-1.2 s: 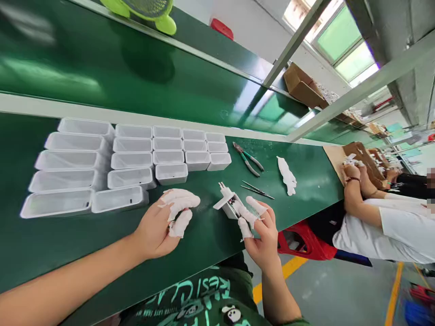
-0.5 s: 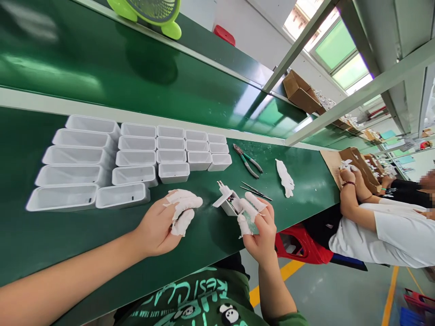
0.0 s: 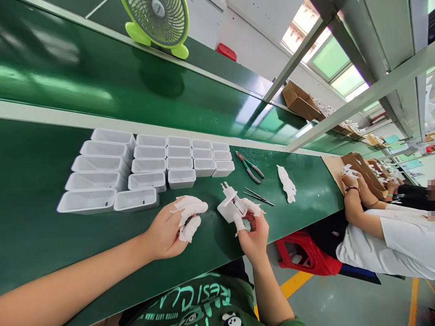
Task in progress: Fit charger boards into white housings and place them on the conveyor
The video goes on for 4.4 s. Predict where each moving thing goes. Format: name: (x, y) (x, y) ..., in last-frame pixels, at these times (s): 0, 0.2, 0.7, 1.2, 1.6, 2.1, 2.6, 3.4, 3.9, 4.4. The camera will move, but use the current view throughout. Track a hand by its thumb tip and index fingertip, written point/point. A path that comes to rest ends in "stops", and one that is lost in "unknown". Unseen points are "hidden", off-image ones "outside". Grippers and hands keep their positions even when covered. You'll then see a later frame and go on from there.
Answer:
white charger housing with plug cap: (230, 206) (233, 223) (230, 222) (215, 224) (203, 226) (206, 227) stops
black metal tweezers: (258, 197) (258, 197) (258, 197) (258, 197) (263, 199) (255, 250) (265, 239) (257, 240) (257, 243) hidden
left hand: (192, 217)/(210, 207) (201, 244)/(216, 240) (199, 245)/(214, 236) unknown
right hand: (237, 215)/(241, 201) (245, 220)/(235, 211) (238, 221)/(223, 216) (232, 221)/(228, 218) (262, 200)/(260, 197) (247, 241)/(245, 230) (257, 242)/(258, 231) (240, 247)/(247, 231) (235, 250)/(244, 228) unknown

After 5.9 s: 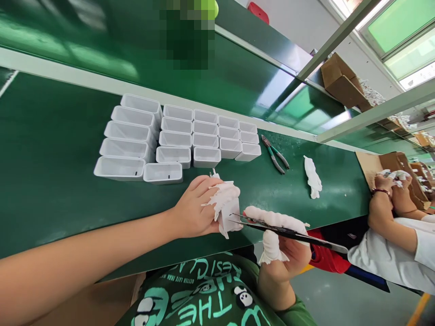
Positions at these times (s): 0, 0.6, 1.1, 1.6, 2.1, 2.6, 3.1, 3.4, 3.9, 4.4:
white charger housing with plug cap: (230, 212) (230, 211) (230, 211) (230, 212) (227, 210) (225, 215) (237, 248) (232, 261) (237, 249) (227, 209)
black metal tweezers: (287, 234) hidden hidden (266, 209) (289, 216) (304, 219) (298, 215) (265, 216) (265, 215) (304, 238)
left hand: (236, 222)/(237, 196) (237, 223)/(232, 201) (239, 222)/(230, 203) (237, 220)/(234, 200) (237, 223)/(240, 190) (232, 224)/(237, 202) (225, 253)/(231, 278) (213, 237)/(230, 237) (225, 254)/(232, 287) (226, 223)/(233, 208)

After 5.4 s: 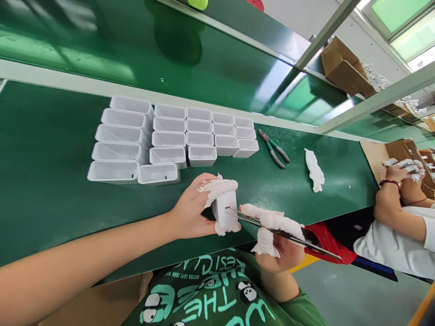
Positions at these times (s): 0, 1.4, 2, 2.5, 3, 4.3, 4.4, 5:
black metal tweezers: (283, 234) (271, 212) (279, 232) (278, 231) (278, 229) (276, 226) (277, 228) (278, 233)
right hand: (257, 231)/(260, 221) (265, 213)/(267, 204) (256, 231)/(267, 219) (260, 229)/(273, 224) (260, 227)/(272, 223) (262, 228)/(278, 222) (260, 229)/(274, 224) (252, 234)/(273, 229)

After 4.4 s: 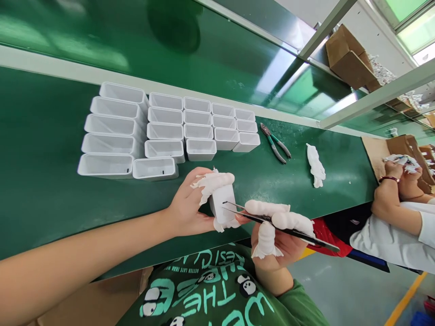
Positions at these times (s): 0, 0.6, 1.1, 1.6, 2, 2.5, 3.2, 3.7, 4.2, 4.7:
black metal tweezers: (280, 225) (281, 231) (276, 219) (283, 231) (283, 234) (278, 224) (274, 219) (285, 228) (288, 234) (283, 228)
left hand: (237, 215)/(232, 180) (240, 225)/(236, 178) (238, 220)/(235, 176) (237, 224)/(229, 180) (238, 227)/(236, 178) (237, 220)/(233, 177) (234, 212)/(236, 179) (238, 225)/(239, 183) (239, 232)/(237, 185) (237, 225)/(238, 186)
right hand: (262, 226)/(278, 221) (254, 231)/(277, 227) (258, 218)/(270, 213) (260, 232)/(278, 225) (255, 232)/(277, 224) (257, 222)/(273, 218) (255, 221)/(269, 214) (264, 232)/(281, 223) (259, 233)/(279, 223) (264, 230)/(277, 222)

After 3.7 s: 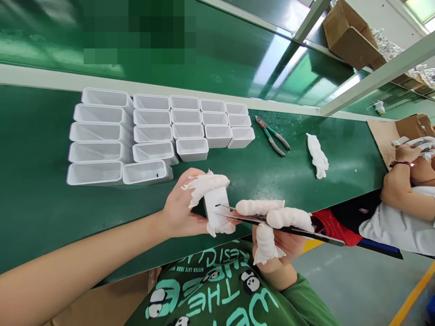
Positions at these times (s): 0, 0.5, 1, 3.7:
black metal tweezers: (279, 225) (282, 231) (278, 225) (281, 238)
right hand: (258, 229)/(274, 220) (253, 231)/(272, 220) (259, 227)/(271, 219) (255, 238)/(269, 227)

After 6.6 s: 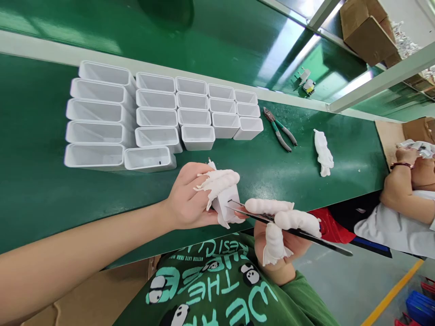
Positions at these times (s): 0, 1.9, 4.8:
black metal tweezers: (288, 227) (288, 231) (286, 236)
left hand: (243, 211)/(239, 178) (242, 208)/(241, 173) (235, 202)/(232, 174)
right hand: (265, 229)/(284, 222) (261, 230)/(273, 222) (255, 227)/(262, 213)

